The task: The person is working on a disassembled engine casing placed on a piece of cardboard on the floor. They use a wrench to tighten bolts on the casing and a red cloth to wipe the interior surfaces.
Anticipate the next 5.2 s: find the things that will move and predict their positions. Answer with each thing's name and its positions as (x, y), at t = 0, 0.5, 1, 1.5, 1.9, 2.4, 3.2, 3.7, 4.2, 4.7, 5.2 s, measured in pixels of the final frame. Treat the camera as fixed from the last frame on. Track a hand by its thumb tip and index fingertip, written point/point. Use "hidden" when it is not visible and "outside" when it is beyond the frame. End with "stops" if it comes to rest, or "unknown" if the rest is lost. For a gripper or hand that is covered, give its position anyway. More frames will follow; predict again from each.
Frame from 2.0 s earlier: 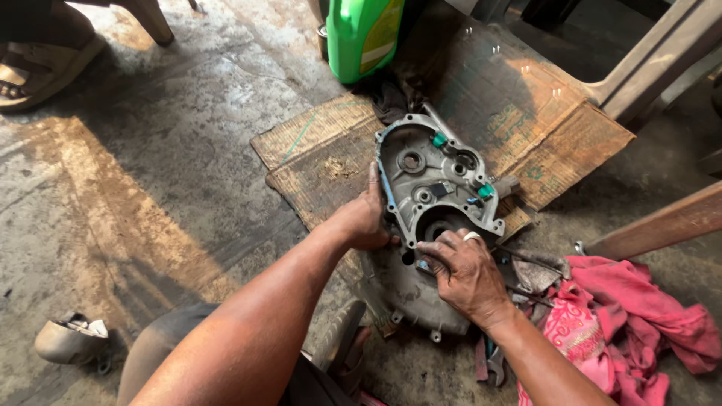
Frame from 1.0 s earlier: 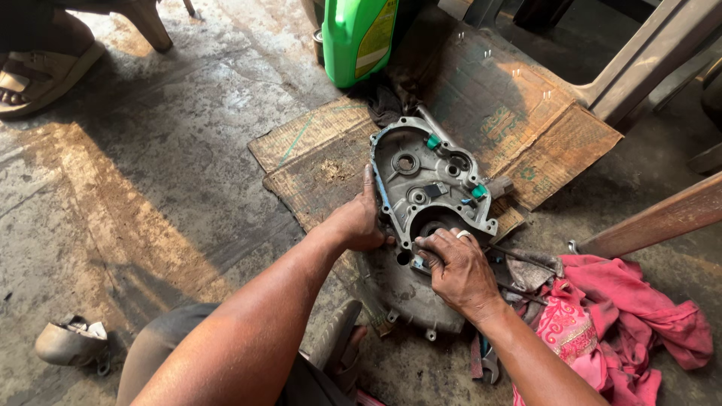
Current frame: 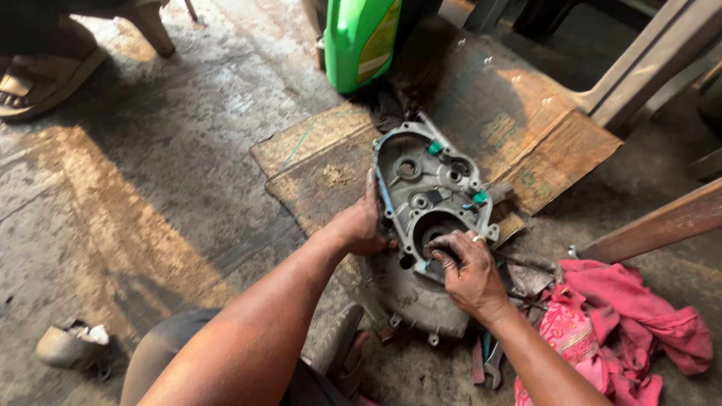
silver open-ended wrench: (495, 358) (495, 358) (495, 358) (495, 358) (495, 358) (495, 358) (495, 358) (495, 358) (566, 373) (529, 329) (529, 323)
small flat metal scraper: (433, 267) (431, 269) (431, 265) (432, 265) (428, 267) (459, 274) (510, 286) (484, 267) (459, 249) (435, 232) (435, 234)
left hand: (394, 243)/(362, 166) (395, 243)/(360, 165) (395, 244)/(360, 164) (395, 242)/(361, 164) (394, 242)/(360, 165) (372, 129)/(321, 64) (432, 292)/(440, 285) (461, 248)/(460, 250) (437, 237)/(452, 211) (434, 242)/(434, 230) (429, 246)/(432, 231)
right hand: (437, 250)/(433, 242) (432, 260)/(424, 249) (430, 258)/(424, 252) (433, 256)/(430, 244) (428, 263)/(422, 254) (499, 220)/(484, 197) (525, 310)/(515, 280) (510, 305)/(516, 314) (579, 382)/(572, 362) (511, 327)/(511, 319) (501, 327)/(498, 329)

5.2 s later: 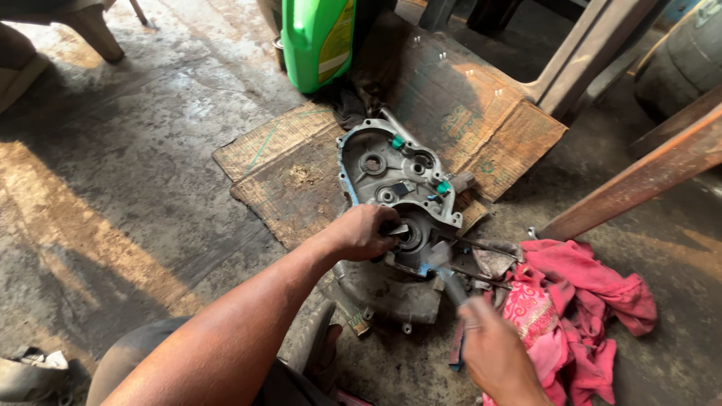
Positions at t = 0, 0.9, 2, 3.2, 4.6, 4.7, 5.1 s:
silver open-ended wrench: (459, 299) (449, 308) (450, 314) (508, 292) (528, 314) stops
small flat metal scraper: (398, 230) (394, 233) (393, 236) hidden (454, 268) (449, 269) (448, 294)
left hand: (393, 242)/(395, 227) (392, 244)/(394, 228) (392, 247)/(395, 228) (405, 239)/(412, 221) (449, 284)/(441, 277) (449, 283)/(435, 281) (405, 283)/(411, 251)
right hand: (464, 312)/(463, 315) (459, 315)/(463, 320) (453, 312)/(460, 335) (477, 291)/(472, 309) (455, 288)/(450, 273) (457, 286)/(448, 283) (439, 295)/(452, 288)

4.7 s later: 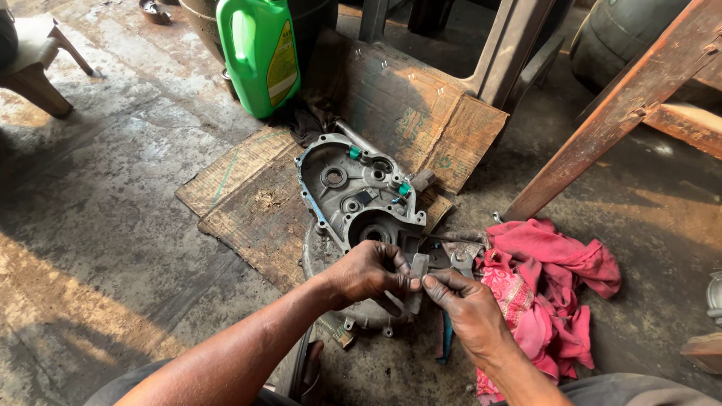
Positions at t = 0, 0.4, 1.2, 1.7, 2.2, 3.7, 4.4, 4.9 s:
small flat metal scraper: (419, 268) (424, 293) (410, 292) (411, 289) stops
left hand: (419, 281)/(406, 281) (381, 288)/(384, 256) (392, 290)/(379, 256) (391, 291)/(382, 253) (393, 282)/(383, 253) (387, 281)/(380, 264) stops
right hand: (429, 283)/(422, 281) (416, 295)/(428, 286) (398, 288)/(409, 288) (398, 287)/(410, 284) (399, 285)/(410, 283) (397, 282)/(404, 279) (398, 279)/(409, 277) (400, 282)/(409, 276)

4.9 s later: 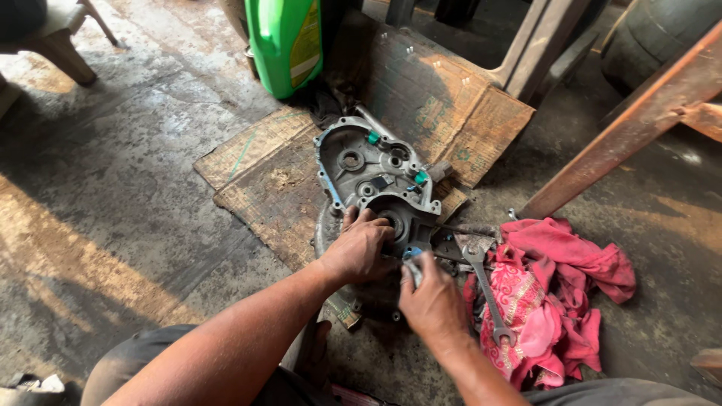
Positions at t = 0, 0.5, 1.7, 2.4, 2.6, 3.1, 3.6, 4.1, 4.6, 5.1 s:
silver open-ended wrench: (489, 294) hidden (494, 285) (432, 283) (444, 265) (442, 273) (440, 272) (436, 267) (440, 254) (438, 266)
small flat metal scraper: (414, 272) (466, 249) hidden hidden hidden hidden hidden hidden hidden hidden
left hand: (393, 264)/(386, 246) (400, 246)/(392, 245) (367, 200)/(364, 190) (362, 215)/(364, 198) (363, 215)/(361, 200) (364, 214)/(363, 200) (364, 216)/(361, 204) stops
right hand: (405, 269)/(415, 264) (460, 247)/(466, 238) (481, 279)/(502, 283) (431, 277)/(442, 245) (431, 268)/(438, 242) (433, 276)/(440, 240) (432, 269)/(438, 249) (428, 270)/(428, 230) (432, 260)/(434, 232) (434, 271)/(438, 232)

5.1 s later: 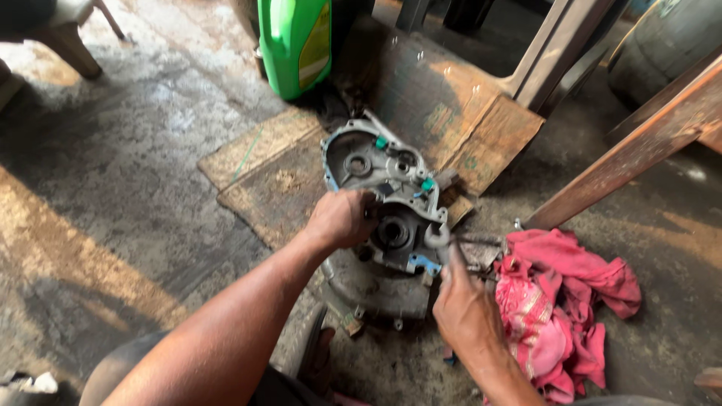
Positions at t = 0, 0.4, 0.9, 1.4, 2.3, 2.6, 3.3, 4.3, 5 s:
grey metal engine casing: (384, 214) (384, 214) (384, 214) (384, 214) (384, 214) (384, 214) (384, 214) (384, 214) (361, 213)
silver open-ended wrench: (451, 271) (448, 282) (471, 271) (448, 288) (460, 280) (486, 265) (449, 288) (483, 288) (453, 262)
left hand: (374, 218)/(372, 208) (375, 218)/(373, 207) (375, 218)/(372, 210) (378, 219)/(374, 209) (378, 220)/(374, 210) (377, 223)/(374, 210) (378, 221)/(373, 211) (359, 176)/(358, 169) (315, 193)/(295, 194)
right hand: (446, 276)/(450, 237) (449, 277)/(447, 248) (461, 268)/(468, 246) (452, 277)/(449, 260) (451, 281)/(457, 243) (475, 264)/(481, 242) (445, 289)/(456, 257) (460, 273)/(465, 284) (427, 264)/(445, 248)

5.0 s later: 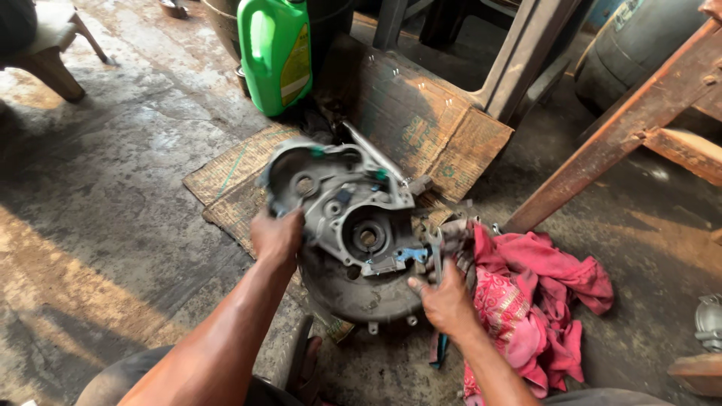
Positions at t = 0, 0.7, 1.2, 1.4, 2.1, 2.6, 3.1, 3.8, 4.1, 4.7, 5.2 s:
silver open-ended wrench: (439, 276) (474, 276) (451, 270) (440, 267) (428, 270) (453, 255) (441, 266) (482, 259) (482, 270) (481, 293) (481, 293)
small flat metal scraper: hidden hidden hidden hidden (386, 228) (385, 226) (385, 230) (386, 226) (399, 240) (425, 270) (410, 264)
left hand: (304, 213)/(285, 215) (263, 193)/(256, 187) (398, 268)/(392, 243) (389, 254)/(384, 241) (392, 250)/(384, 246) (395, 247)/(387, 241) (390, 249)/(390, 244) (392, 246)/(388, 237) (388, 222)/(406, 232) (390, 294)/(375, 204) (391, 292)/(372, 202)
right hand: (413, 279)/(431, 263) (463, 278)/(461, 260) (448, 279)/(457, 244) (441, 276)/(445, 245) (442, 261)/(446, 224) (446, 275)/(448, 244) (439, 277)/(445, 243) (476, 276)/(482, 250) (446, 273)/(459, 251) (419, 266)/(424, 260) (405, 265)/(413, 257)

